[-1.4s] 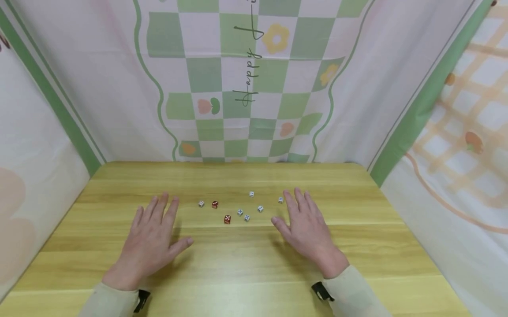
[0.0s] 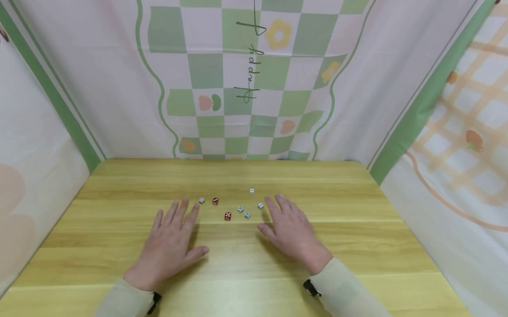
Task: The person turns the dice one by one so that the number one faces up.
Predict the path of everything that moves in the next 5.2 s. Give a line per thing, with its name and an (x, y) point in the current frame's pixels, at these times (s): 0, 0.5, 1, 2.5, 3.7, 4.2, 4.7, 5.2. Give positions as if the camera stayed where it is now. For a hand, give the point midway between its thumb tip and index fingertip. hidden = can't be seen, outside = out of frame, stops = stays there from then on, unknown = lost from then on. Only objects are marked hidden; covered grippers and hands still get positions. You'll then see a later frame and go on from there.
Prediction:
small white die: (247, 214) (247, 214) (247, 214) (250, 220) (253, 224) stops
right hand: (273, 211) (264, 214) (258, 216) (259, 222) (263, 224) stops

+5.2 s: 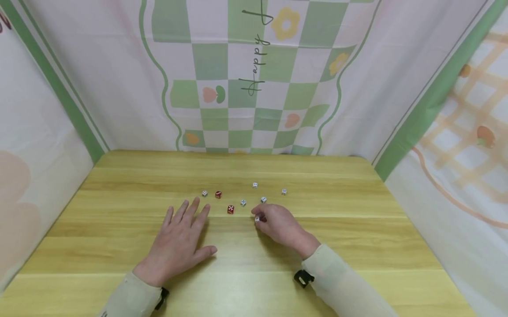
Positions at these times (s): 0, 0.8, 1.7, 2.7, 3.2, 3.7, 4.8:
small white die: (257, 218) (259, 219) (267, 218) (292, 209) (297, 209) stops
right hand: (265, 219) (266, 222) (275, 220) (301, 210) (306, 211) (310, 211) (311, 211)

